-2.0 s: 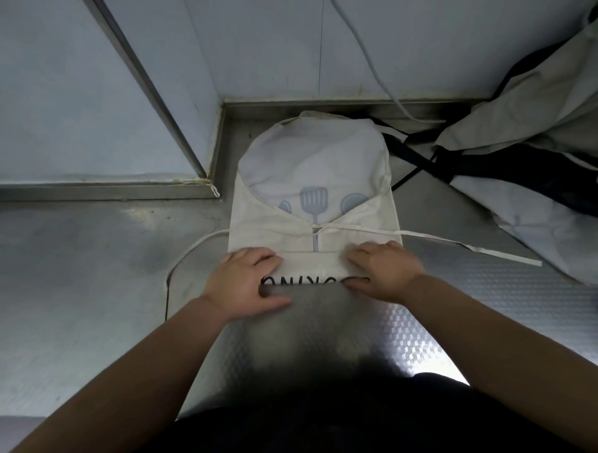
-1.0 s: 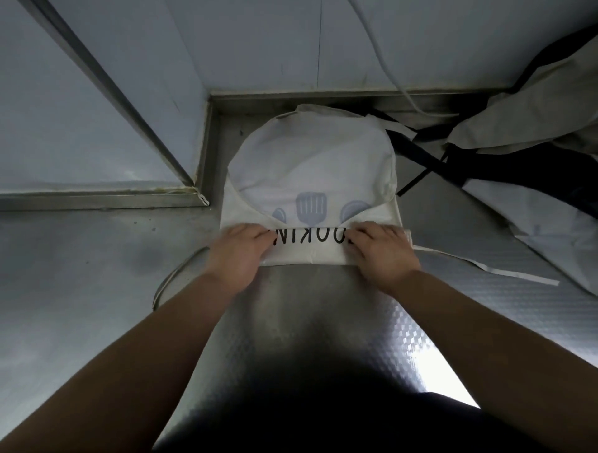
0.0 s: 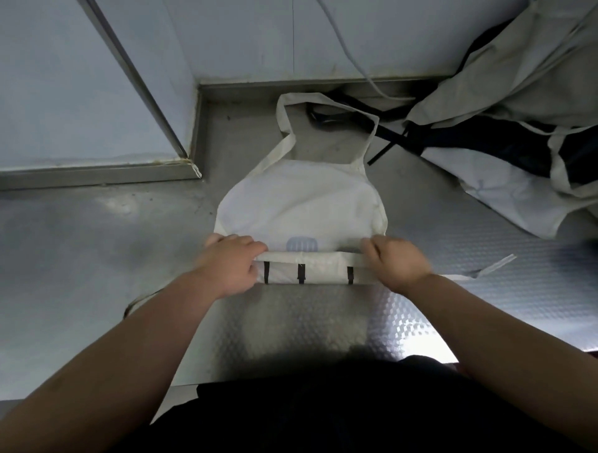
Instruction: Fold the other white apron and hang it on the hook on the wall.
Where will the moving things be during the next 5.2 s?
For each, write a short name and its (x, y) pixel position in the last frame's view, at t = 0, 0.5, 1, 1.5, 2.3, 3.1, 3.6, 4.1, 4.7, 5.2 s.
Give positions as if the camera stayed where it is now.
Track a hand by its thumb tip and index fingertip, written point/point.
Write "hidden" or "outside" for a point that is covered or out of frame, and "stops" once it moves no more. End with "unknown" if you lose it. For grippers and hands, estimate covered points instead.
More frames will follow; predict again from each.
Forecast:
white apron with utensil print: (303, 226) (307, 222) (303, 219) (303, 219) (305, 210) (318, 227) (315, 225) (314, 220) (314, 209) (309, 210)
left hand: (255, 259)/(266, 245) (315, 255)/(305, 240) (309, 257)/(293, 243) (281, 286)/(276, 247) (269, 243)/(270, 229) (273, 236)/(276, 213) (288, 252)/(287, 233) (281, 211)/(270, 210) (302, 226)/(302, 200) (267, 197)/(248, 210)
right hand: (364, 239)/(372, 256) (383, 235)/(374, 231) (371, 224)/(367, 220) (330, 260)/(338, 244) (323, 253)/(337, 219) (346, 230)/(341, 220) (331, 253)/(336, 222) (347, 215)/(355, 207) (325, 211)/(332, 203) (320, 215)/(330, 206)

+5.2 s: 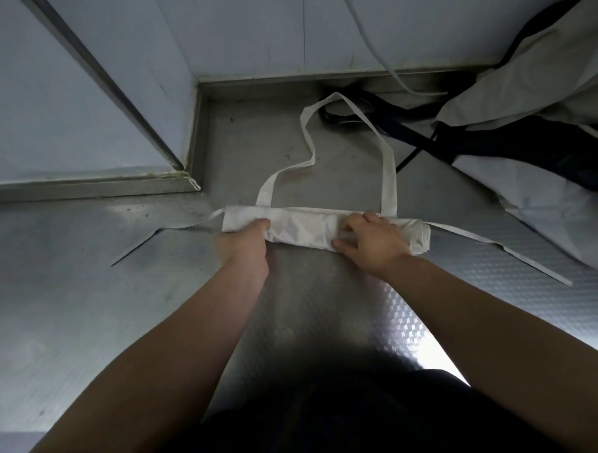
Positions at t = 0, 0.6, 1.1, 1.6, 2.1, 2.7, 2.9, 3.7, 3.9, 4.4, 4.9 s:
white apron with utensil print: (320, 229) (353, 233) (350, 227) (345, 223) (332, 228) (325, 232) (330, 232) (336, 238) (329, 241) (334, 236) (332, 241)
left hand: (271, 215)/(252, 226) (297, 246)/(307, 232) (291, 248)/(312, 226) (296, 242)/(309, 217) (334, 234)/(327, 225) (322, 209)/(321, 220) (321, 206)/(324, 217) (332, 219)/(336, 232) (331, 212)/(334, 216) (328, 221)/(334, 216) (293, 224)/(298, 232)
right hand: (332, 237)/(343, 224) (389, 231)/(435, 241) unknown

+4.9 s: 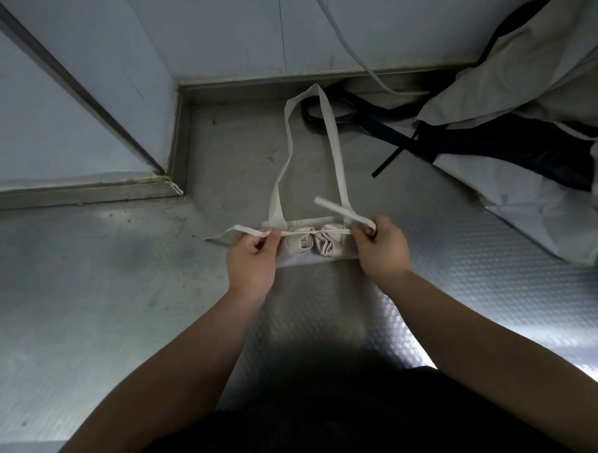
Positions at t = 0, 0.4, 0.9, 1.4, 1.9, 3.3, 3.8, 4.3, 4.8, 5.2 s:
white apron with utensil print: (315, 243) (314, 250) (312, 260) (313, 259) (309, 242) (295, 196) (299, 262) (293, 266) (291, 261) (292, 260)
left hand: (276, 227)/(280, 235) (275, 241)/(238, 215) (282, 282)/(283, 251) (279, 285)/(281, 252) (274, 230)/(267, 247) (288, 201)/(277, 222) (290, 258)/(284, 266) (282, 272)/(296, 266) (285, 251)/(294, 240) (284, 250)/(281, 240)
right hand: (356, 222)/(366, 235) (349, 252)/(346, 238) (336, 284)/(335, 252) (356, 286)/(344, 256) (341, 262)/(338, 236) (300, 199)/(310, 223) (299, 238)/(316, 242) (314, 275)/(298, 270) (288, 236)/(287, 249) (287, 252)/(281, 252)

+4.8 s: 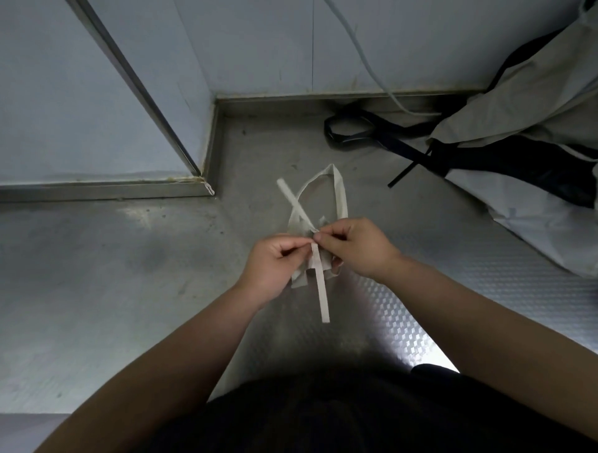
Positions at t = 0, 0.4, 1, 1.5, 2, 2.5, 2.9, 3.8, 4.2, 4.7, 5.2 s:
white apron with utensil print: (315, 256) (315, 256) (314, 253) (312, 255) (309, 255) (313, 258) (314, 258) (320, 272) stops
left hand: (309, 247)/(319, 237) (308, 247)/(307, 236) (314, 242)/(315, 242) (311, 241)/(311, 239) (308, 238)/(310, 240) (309, 232)/(312, 233) (305, 235)/(307, 238) (304, 239)/(307, 240) (317, 248)/(324, 247) (313, 249)/(313, 247) (315, 253)/(313, 251)
right hand: (313, 234)/(311, 246) (311, 248)/(305, 248) (313, 251)/(315, 248) (320, 241)/(319, 243) (320, 247)/(319, 245) (300, 254)/(311, 260) (329, 235)/(329, 254) (325, 227)/(320, 214) (317, 236)/(312, 236) (317, 246)/(333, 265) (315, 251)/(326, 264)

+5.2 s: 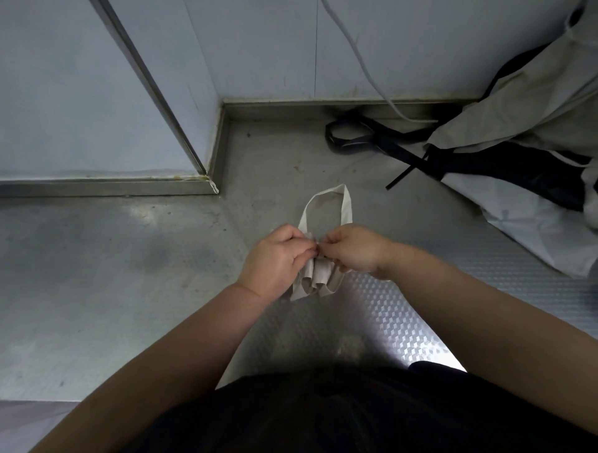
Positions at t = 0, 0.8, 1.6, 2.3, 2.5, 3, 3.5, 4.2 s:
white apron with utensil print: (318, 269) (301, 243) (296, 241) (134, 197) (50, 243) outside outside outside
left hand: (315, 247)/(313, 247) (294, 226)/(274, 201) (246, 142)/(258, 155) outside outside unknown
right hand: (315, 246)/(325, 259) (303, 265)/(315, 214) (311, 144)/(282, 108) outside unknown

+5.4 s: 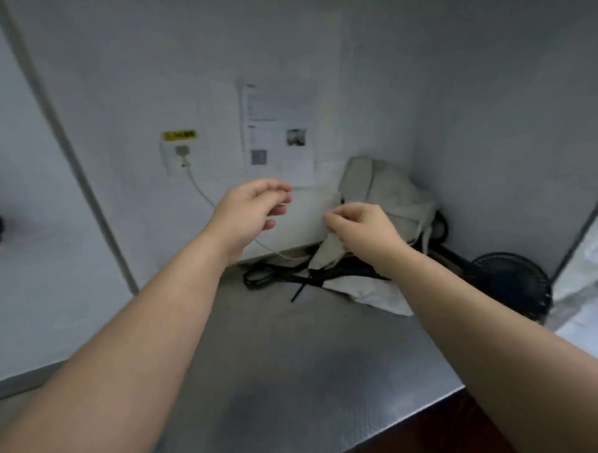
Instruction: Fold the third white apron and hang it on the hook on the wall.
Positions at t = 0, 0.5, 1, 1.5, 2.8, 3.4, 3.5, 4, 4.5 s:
crumpled off-white apron: (383, 201) (383, 201) (383, 201) (386, 194) (285, 320) (294, 392) (294, 392) (308, 390) (293, 377)
left hand: (283, 192)/(295, 191) (395, 224)/(399, 215) (397, 210)/(375, 177) (373, 197)/(376, 197) (285, 322)/(275, 321) (256, 341)/(244, 329) (258, 322)/(247, 316) (288, 323)/(273, 318) (252, 299)/(252, 300)
right hand: (326, 213)/(324, 226) (443, 235)/(434, 234) (416, 199)/(414, 196) (402, 198)/(413, 182) (357, 289)/(340, 283) (312, 303)/(309, 291) (310, 295)/(308, 284) (284, 298)/(307, 285) (286, 285)/(292, 267)

